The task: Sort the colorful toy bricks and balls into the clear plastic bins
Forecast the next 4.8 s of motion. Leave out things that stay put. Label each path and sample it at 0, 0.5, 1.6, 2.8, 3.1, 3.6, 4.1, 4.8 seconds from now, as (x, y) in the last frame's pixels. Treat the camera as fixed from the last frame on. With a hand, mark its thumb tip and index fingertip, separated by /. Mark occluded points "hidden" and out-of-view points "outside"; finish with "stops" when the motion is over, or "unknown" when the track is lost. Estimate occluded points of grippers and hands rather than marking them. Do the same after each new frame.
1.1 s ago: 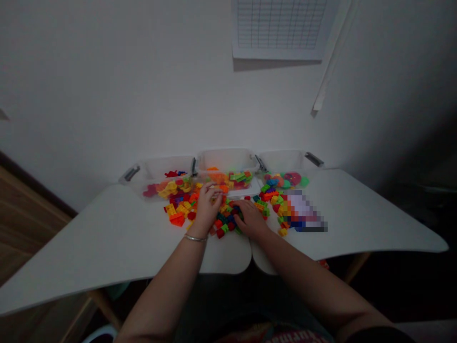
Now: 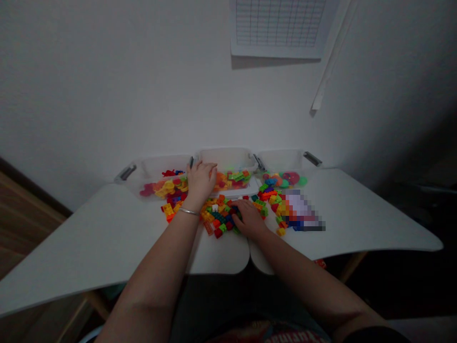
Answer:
left hand: (214, 169)/(216, 166) (219, 200)/(220, 194) (222, 208)/(225, 201) (218, 180)/(218, 166) (220, 192)/(221, 178) (217, 203)/(217, 197) (220, 206)/(222, 202) (218, 206)/(223, 203)
right hand: (234, 215)/(230, 205) (233, 215)/(231, 203) (232, 217)/(229, 207) (233, 216)/(229, 206) (234, 215)/(230, 205) (254, 201)/(258, 191) (246, 206)/(245, 196) (255, 201)/(256, 193)

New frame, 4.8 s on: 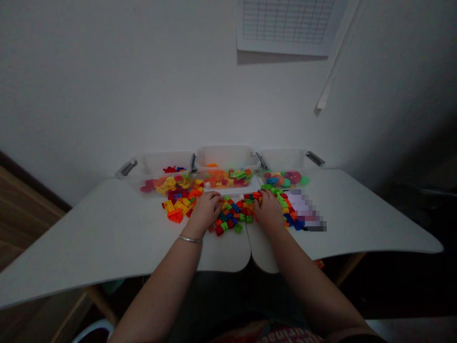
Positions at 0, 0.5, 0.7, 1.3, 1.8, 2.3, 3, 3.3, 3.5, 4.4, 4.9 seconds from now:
purple brick: (257, 196) (255, 196) (252, 196) (247, 200) (239, 203) (248, 186) (218, 179) stops
long orange brick: hidden hidden hidden (232, 204) (231, 203) (221, 200) (218, 201) (218, 200) (217, 199) (228, 198) (243, 173)
left hand: (220, 203)/(225, 201) (221, 204)/(225, 201) (222, 203)/(225, 200) (229, 206)/(231, 202) (231, 207)/(233, 200) (223, 202)/(221, 201) (222, 202)/(216, 208) (222, 200)/(217, 206) (220, 198)/(216, 203) (224, 202)/(223, 203) (224, 203)/(225, 204)
right hand: (257, 200)/(259, 191) (256, 198)/(256, 192) (252, 199)/(254, 193) (248, 204)/(245, 197) (241, 206)/(240, 201) (250, 191)/(250, 185) (240, 177)/(239, 165) (239, 182)/(238, 168) (237, 192)/(235, 179) (238, 199)/(234, 198) (253, 178)/(248, 175)

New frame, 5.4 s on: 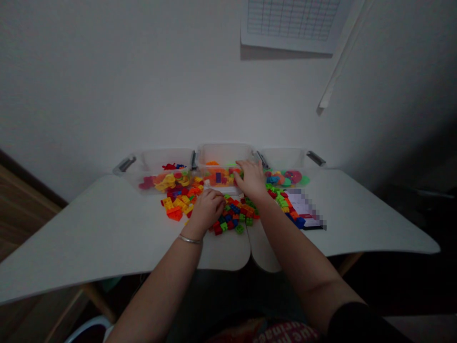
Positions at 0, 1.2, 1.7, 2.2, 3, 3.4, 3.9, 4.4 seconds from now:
orange brick: hidden hidden (243, 202) (244, 195) (244, 159) hidden hidden hidden
right hand: (236, 171)/(235, 163) (234, 206)/(237, 205) (239, 202)/(238, 201) (241, 195)/(239, 195) (245, 162)/(239, 156) (238, 170)/(237, 165) (245, 182)/(242, 171) (242, 204)/(237, 200)

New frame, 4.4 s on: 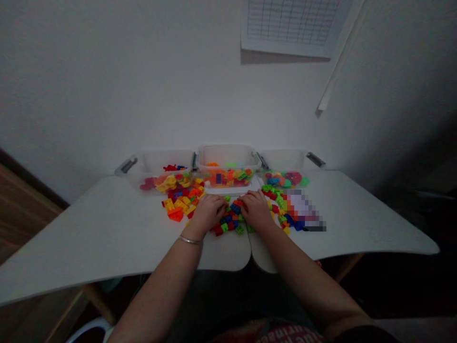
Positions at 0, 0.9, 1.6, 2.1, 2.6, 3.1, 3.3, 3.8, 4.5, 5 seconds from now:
bright orange brick: (241, 204) (244, 203) (250, 171) hidden hidden hidden hidden hidden hidden hidden
red-orange brick: hidden hidden hidden hidden hidden hidden hidden (241, 202) (240, 200) (257, 179)
right hand: (243, 206)/(238, 202) (241, 202)/(239, 199) (255, 172)/(249, 165) (241, 174)/(238, 167) (241, 180)/(237, 167) (239, 208)/(232, 202) (239, 204)/(233, 198) (238, 201)/(235, 196) (240, 200)/(234, 199) (256, 182)/(253, 176)

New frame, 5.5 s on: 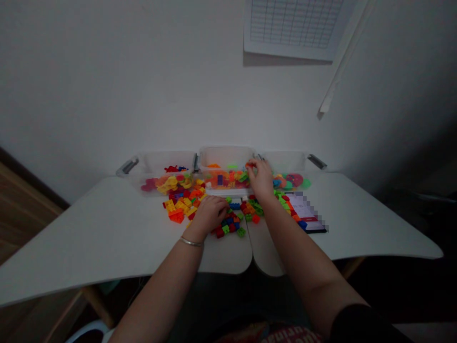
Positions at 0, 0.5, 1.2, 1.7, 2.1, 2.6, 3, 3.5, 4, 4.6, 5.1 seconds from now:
blue brick: (235, 206) (235, 206) (235, 206) (235, 206) (235, 205) (240, 197) (244, 194) (235, 204) (227, 200) (236, 192) (242, 186)
left hand: (226, 209)/(229, 209) (226, 208)/(229, 209) (226, 209)/(228, 209) (226, 209)/(229, 210) (226, 209)/(228, 209) (232, 212)/(232, 210) (236, 232)/(239, 213) (231, 211)/(231, 204) (216, 200)/(214, 196) (232, 219)/(228, 191) (232, 209)/(231, 199)
right hand: (250, 166)/(246, 164) (244, 179)/(243, 167) (241, 199)/(236, 191) (241, 206)/(238, 200) (240, 207)/(238, 202) (244, 201)/(242, 195) (247, 197)/(246, 192) (240, 208)/(239, 201) (231, 205)/(227, 201) (239, 197)/(241, 193) (246, 189)/(248, 187)

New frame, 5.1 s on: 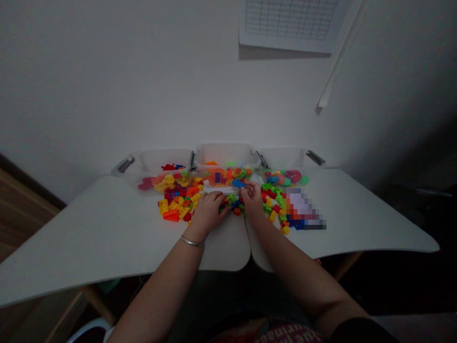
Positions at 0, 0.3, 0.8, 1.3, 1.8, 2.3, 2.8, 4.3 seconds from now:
blue brick: (239, 184) (248, 163) (242, 166) hidden hidden hidden hidden hidden
small white brick: hidden hidden (215, 201) (216, 201) (218, 201) (229, 203) (232, 203) hidden
left hand: (229, 208)/(228, 197) (213, 198)/(213, 194) (216, 202)/(214, 197) (218, 202)/(217, 198) (220, 203)/(217, 199) (230, 208)/(231, 203) (228, 206)/(228, 202) (224, 207)/(225, 206)
right hand: (242, 187)/(245, 184) (253, 168)/(254, 163) (246, 170)/(242, 166) (241, 181)/(243, 166) (236, 206)/(231, 201) (232, 205)/(229, 204) (233, 205)/(233, 203) (243, 174)/(243, 163)

